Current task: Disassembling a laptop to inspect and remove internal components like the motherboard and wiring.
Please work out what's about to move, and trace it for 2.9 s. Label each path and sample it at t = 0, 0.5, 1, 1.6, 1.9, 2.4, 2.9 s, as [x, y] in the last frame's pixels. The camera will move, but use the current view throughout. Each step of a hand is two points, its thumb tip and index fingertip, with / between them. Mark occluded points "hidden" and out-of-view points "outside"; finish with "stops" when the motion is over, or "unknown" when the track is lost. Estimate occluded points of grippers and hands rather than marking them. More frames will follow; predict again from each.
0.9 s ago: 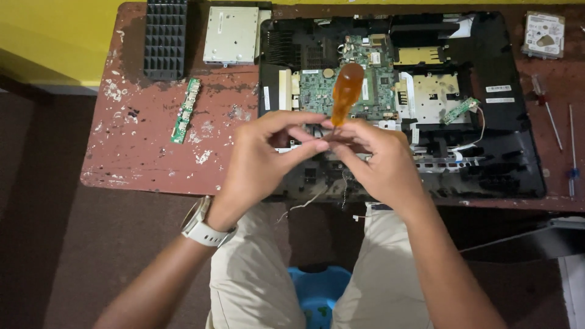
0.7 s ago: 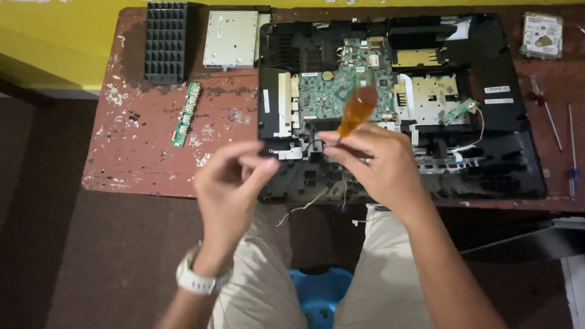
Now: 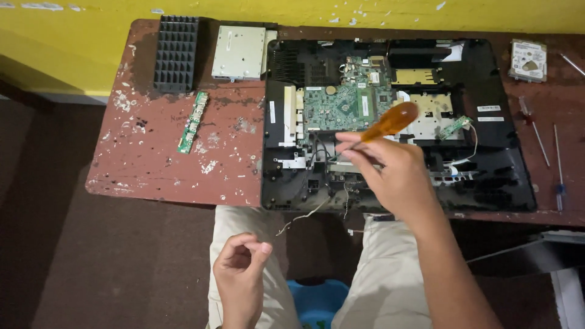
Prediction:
orange-handled screwdriver: [377, 132] [407, 152] [486, 198] [490, 289] [492, 310] [478, 168] [472, 199]
narrow gray metal bracket: [348, 168] [348, 168] [348, 168] [348, 168] [348, 168] [348, 168] [394, 155]
left hand: [267, 244]/[257, 239] [281, 238]/[274, 233] [284, 222]/[283, 221] [297, 222]/[303, 232] [268, 216]/[287, 232] [360, 177]/[354, 151] [367, 169]/[359, 153]
right hand: [346, 155]/[340, 149] [361, 171]/[357, 158] [409, 200]/[408, 191] [411, 279]/[417, 267] [426, 297]/[418, 282] [457, 202]/[445, 191] [453, 227]/[441, 217]

